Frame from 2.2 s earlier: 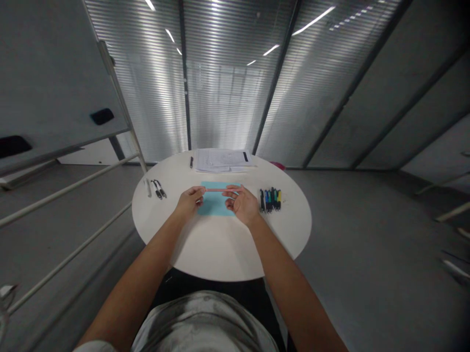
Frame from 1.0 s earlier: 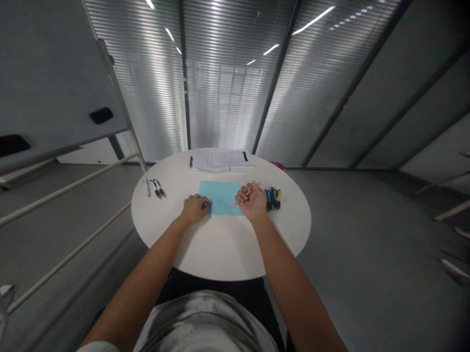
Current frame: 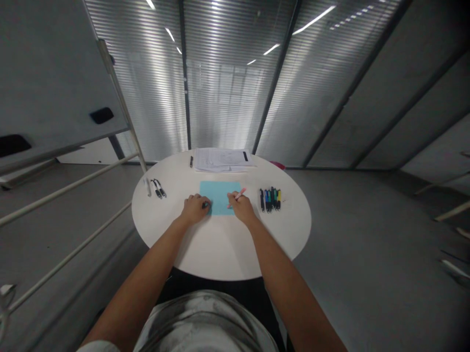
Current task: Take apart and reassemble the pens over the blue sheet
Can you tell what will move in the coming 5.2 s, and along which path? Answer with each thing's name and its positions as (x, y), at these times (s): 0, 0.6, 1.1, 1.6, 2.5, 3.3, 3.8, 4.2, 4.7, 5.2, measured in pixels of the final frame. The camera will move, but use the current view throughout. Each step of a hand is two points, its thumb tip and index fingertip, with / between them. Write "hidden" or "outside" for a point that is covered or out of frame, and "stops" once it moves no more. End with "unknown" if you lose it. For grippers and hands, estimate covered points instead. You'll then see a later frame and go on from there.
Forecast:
pink pen: (237, 198) (242, 204) hidden hidden (258, 196) stops
white pen with black grip: (160, 188) (160, 188) (160, 188) (160, 188) (160, 188) (160, 188) (160, 188) (161, 184) (163, 181) (178, 182)
left hand: (208, 206)/(210, 203) (208, 206)/(210, 204) (207, 207)/(209, 204) (207, 207)/(209, 204) (196, 197)/(198, 195) (185, 194)/(183, 193) (183, 188)/(181, 186) (172, 187)/(167, 184) (176, 188)/(174, 185) (179, 191)/(183, 186)
right hand: (229, 193)/(230, 204) (243, 185)/(246, 184) (248, 196)/(248, 184) (255, 200)/(252, 191) (244, 199)/(241, 200) stops

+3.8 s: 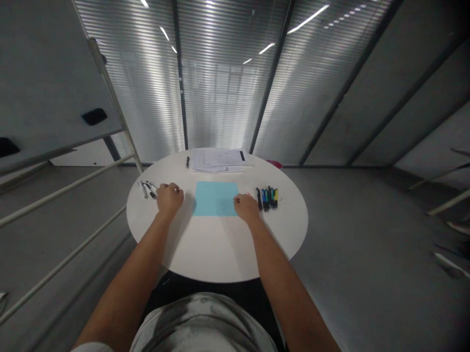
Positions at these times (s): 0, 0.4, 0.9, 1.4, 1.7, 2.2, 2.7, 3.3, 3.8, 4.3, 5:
white pen with black grip: (153, 187) (155, 185) (157, 183) (172, 184) (197, 182) (221, 197) (215, 194) stops
left hand: (178, 189)/(177, 187) (166, 188)/(161, 185) (171, 189)/(169, 187) (174, 192)/(178, 187) (199, 185)/(202, 180) (209, 197)/(210, 189) (203, 192)/(204, 186) (201, 190)/(199, 190) stops
right hand: (238, 200)/(235, 202) (238, 200)/(235, 201) (239, 201)/(236, 201) (239, 201)/(236, 201) (239, 200)/(235, 197) (234, 191)/(231, 191) (232, 190)/(227, 192) (236, 185)/(235, 190) (233, 189)/(237, 191) stops

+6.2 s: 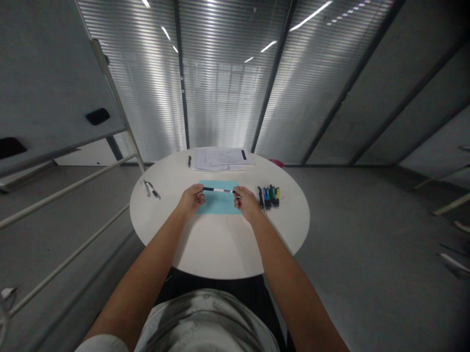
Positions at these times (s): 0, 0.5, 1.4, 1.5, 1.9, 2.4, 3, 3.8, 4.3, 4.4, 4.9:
white pen with black grip: (219, 190) (219, 190) (221, 191) (221, 190) (219, 189) (219, 192) (219, 191) (222, 189) (229, 188) stops
left hand: (203, 187)/(201, 187) (203, 187)/(201, 187) (207, 188)/(205, 193) (207, 187)/(204, 193) (204, 184)/(199, 193) (207, 186)/(204, 191) (206, 187)/(205, 188) (204, 186)/(204, 187) (206, 197)/(205, 196) stops

